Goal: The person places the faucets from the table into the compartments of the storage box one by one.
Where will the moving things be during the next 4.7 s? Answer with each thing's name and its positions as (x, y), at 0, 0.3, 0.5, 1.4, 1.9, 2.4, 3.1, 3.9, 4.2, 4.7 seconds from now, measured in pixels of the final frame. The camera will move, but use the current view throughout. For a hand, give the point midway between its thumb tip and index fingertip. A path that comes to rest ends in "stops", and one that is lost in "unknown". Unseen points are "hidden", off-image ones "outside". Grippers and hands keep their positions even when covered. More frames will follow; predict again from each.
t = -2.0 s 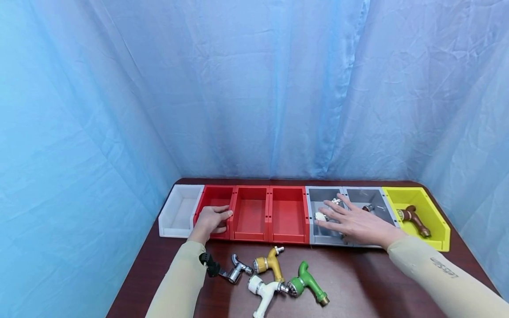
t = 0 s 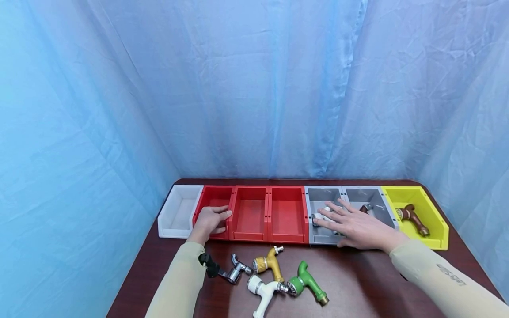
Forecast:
left hand: (231, 209) (231, 208) (231, 208) (231, 209) (230, 208) (244, 207) (271, 242) (303, 267) (308, 279) (311, 288)
right hand: (328, 233) (325, 240) (324, 242) (340, 221) (352, 202) (352, 205) (351, 213) stops

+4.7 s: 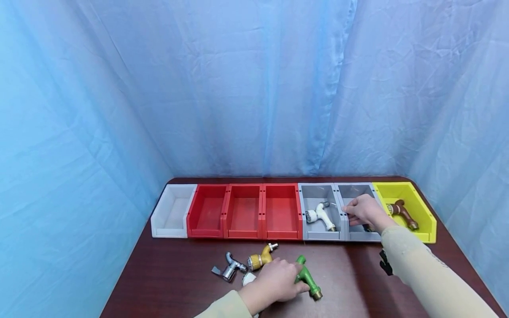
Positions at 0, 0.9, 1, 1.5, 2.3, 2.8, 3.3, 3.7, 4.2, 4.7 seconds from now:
green faucet: (305, 276) (310, 272) (310, 272) (309, 272) (307, 275) (307, 277) (301, 267) (296, 248) (290, 229) (287, 219)
left hand: (305, 284) (322, 277) (321, 276) (319, 277) (316, 284) (315, 289) (307, 278) (301, 260) (294, 242) (291, 231)

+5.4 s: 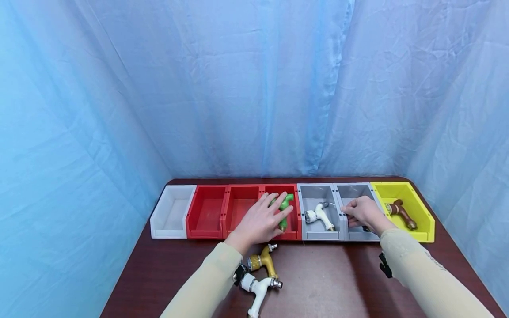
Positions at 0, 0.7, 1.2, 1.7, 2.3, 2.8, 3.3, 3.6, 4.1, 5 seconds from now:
white faucet with metal nozzle: (260, 289) (260, 289) (260, 289) (260, 289) (260, 289) (260, 289) (260, 289) (260, 289) (260, 289) (262, 301)

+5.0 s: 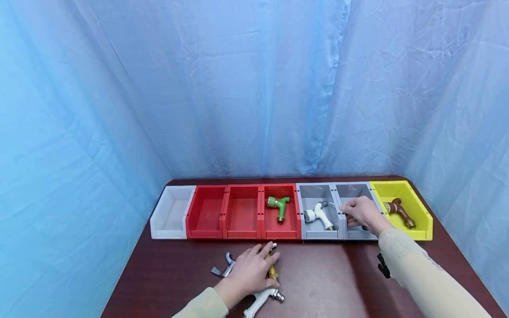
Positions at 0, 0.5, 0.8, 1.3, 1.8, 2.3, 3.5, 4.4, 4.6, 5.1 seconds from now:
yellow faucet: (269, 262) (268, 262) (267, 261) (268, 258) (273, 256) (271, 244) (261, 228) (251, 218) (250, 214) (248, 209)
left hand: (281, 270) (279, 270) (276, 274) (276, 275) (280, 275) (277, 263) (268, 246) (258, 234) (257, 231) (255, 224)

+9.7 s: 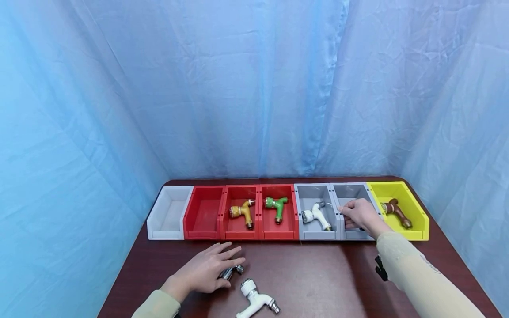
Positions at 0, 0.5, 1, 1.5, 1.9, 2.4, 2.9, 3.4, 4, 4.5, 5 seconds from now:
chrome faucet: (229, 271) (228, 272) (228, 269) (227, 264) (225, 254) (220, 237) (213, 224) (208, 216) (205, 212) (206, 213) hidden
left hand: (240, 272) (238, 277) (237, 277) (236, 270) (233, 260) (227, 244) (221, 231) (217, 222) (214, 217) (213, 218) (218, 222)

